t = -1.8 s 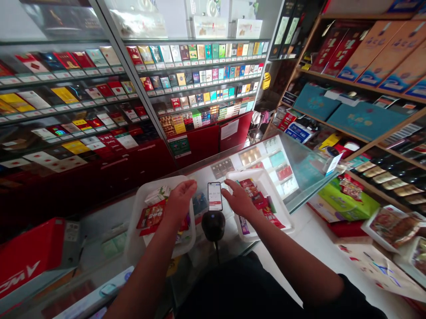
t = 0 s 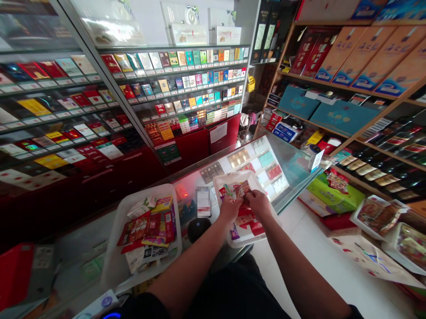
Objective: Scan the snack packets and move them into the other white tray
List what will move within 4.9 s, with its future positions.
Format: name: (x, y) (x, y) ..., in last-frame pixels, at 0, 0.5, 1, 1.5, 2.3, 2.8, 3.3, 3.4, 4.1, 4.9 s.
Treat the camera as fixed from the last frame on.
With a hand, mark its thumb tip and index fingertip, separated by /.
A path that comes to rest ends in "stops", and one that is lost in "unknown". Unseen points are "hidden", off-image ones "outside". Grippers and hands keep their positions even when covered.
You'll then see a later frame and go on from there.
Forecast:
red snack packet: (241, 191) (236, 196) (230, 198) (214, 201) (208, 198) (200, 198) (190, 199) (189, 200) (187, 208) (133, 225)
right hand: (248, 194)/(246, 198) (249, 198)/(248, 201) (243, 201)/(240, 204) (237, 203)/(233, 195) (230, 200)/(226, 195) (222, 197)/(219, 195) (214, 197)/(211, 198) (213, 198)/(210, 199) (209, 208)/(206, 209) (161, 229)/(154, 226)

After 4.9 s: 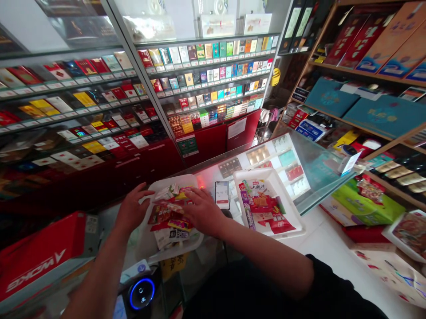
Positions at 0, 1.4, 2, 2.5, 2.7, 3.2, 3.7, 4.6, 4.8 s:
red snack packet: (168, 206) (192, 205) stops
purple snack stick: (247, 209) (247, 209) (247, 209) (259, 198) (255, 195) (250, 194) (244, 192) (228, 191) (226, 192)
left hand: (150, 198)/(154, 195) (250, 203)/(251, 199) (251, 204)/(251, 203) (253, 199)/(252, 199) (245, 192)/(244, 192) (236, 186)/(232, 189) (228, 185)/(225, 187) (215, 190)/(212, 190) (213, 191)/(207, 185)
right hand: (189, 213)/(183, 209) (251, 209)/(252, 206) (251, 208)/(250, 207) unknown

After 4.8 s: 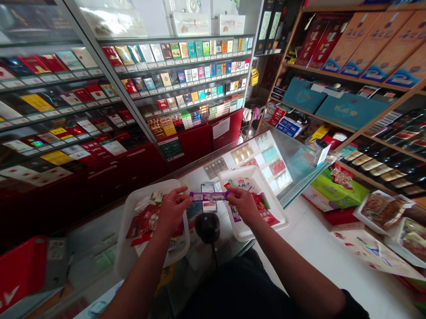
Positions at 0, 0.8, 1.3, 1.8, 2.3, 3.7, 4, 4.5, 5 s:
purple snack stick: (209, 196) (211, 200) (213, 201) (199, 198) (165, 203) stops
purple snack stick: (234, 213) (234, 213) (234, 213) (234, 213) (234, 213) (234, 213) (244, 201) (245, 199) (253, 206)
left hand: (194, 197)/(189, 190) (194, 204)/(197, 194) (196, 206)/(200, 198) (179, 200)/(182, 199) (144, 191)/(146, 189) (242, 211)/(241, 202) (242, 211)/(241, 203) (245, 212)/(243, 203) (240, 209)/(243, 198)
right hand: (227, 196)/(226, 192) (231, 196)/(230, 188) (232, 196)/(230, 191) (215, 197)/(212, 197) (176, 209)/(173, 209) (242, 205)/(238, 206) (241, 210)/(237, 210) unknown

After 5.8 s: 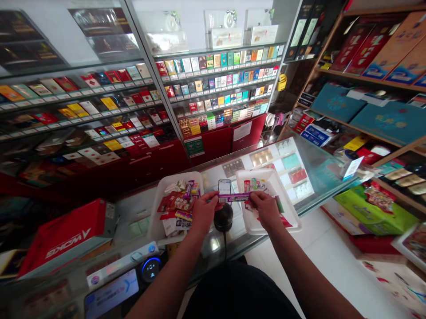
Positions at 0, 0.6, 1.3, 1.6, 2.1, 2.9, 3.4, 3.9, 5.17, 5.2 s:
purple snack stick: (234, 198) (225, 196) (217, 195) (218, 193) (226, 193) (223, 194) (198, 206) (164, 220) (186, 214) (186, 214)
left hand: (220, 196)/(220, 192) (209, 196)/(207, 192) (200, 195)/(199, 193) (201, 194)/(200, 189) (208, 195)/(212, 187) (205, 196)/(209, 190) (178, 210)/(181, 208) (145, 220)/(146, 219) (230, 201)/(230, 198) (233, 201)/(234, 198)
right hand: (250, 194)/(250, 195) (240, 194)/(241, 190) (231, 192)/(231, 189) (230, 190)/(231, 186) (240, 190)/(239, 183) (239, 192)/(237, 185) (215, 202)/(211, 201) (180, 230)/(178, 231) (244, 202)/(242, 202) (247, 201)/(245, 201)

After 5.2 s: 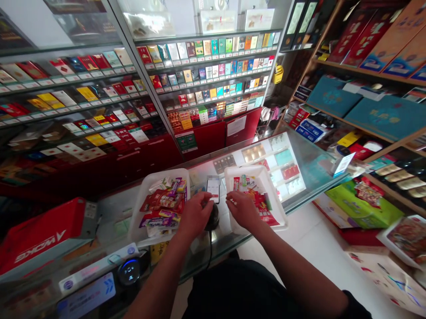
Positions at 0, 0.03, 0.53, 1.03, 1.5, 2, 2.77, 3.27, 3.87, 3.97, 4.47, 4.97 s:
white and red snack packet: (252, 189) (252, 189) (252, 189) (250, 190) (248, 189) (248, 190) (254, 194) (260, 198) (260, 195) (259, 195) (251, 192) (242, 189)
left hand: (212, 201)/(213, 198) (216, 201)/(217, 198) (257, 209)/(259, 202) (255, 216)/(257, 209) (249, 207)/(248, 196) (253, 209)/(253, 207) unknown
right hand: (229, 201)/(226, 201) (232, 201)/(229, 201) (259, 202)/(258, 200) (258, 204)/(259, 197) (254, 203)/(255, 196) (259, 198)/(257, 194) (267, 192)/(265, 194) (275, 193)/(277, 197) (275, 192)/(272, 190) (274, 192)/(271, 191) (270, 188)/(269, 189) (263, 185)/(262, 185)

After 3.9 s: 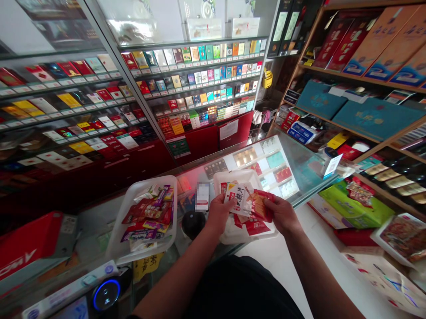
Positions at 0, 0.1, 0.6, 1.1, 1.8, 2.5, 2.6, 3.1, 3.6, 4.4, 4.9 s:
white and red snack packet: (248, 202) (247, 203) (238, 200) (228, 197) (218, 192) (206, 192) (204, 192) (192, 191) (187, 193) (179, 196) (138, 202)
left hand: (239, 198)/(236, 195) (237, 200)/(234, 196) (219, 195)/(220, 195) (209, 194)/(210, 194) (200, 192)/(203, 196) (192, 197)/(186, 191) (190, 196)/(185, 195) (175, 191)/(173, 192) (172, 188)/(170, 181) (164, 190)/(165, 184) (115, 210)/(120, 207)
right hand: (263, 199)/(261, 197) (262, 199)/(260, 197) (257, 195)/(257, 196) (250, 192)/(250, 192) (245, 188)/(243, 194) (227, 194)/(227, 190) (225, 192)/(226, 190) (215, 191)/(216, 193) (207, 197)/(204, 199) (201, 198)/(198, 199) (174, 192)/(171, 196)

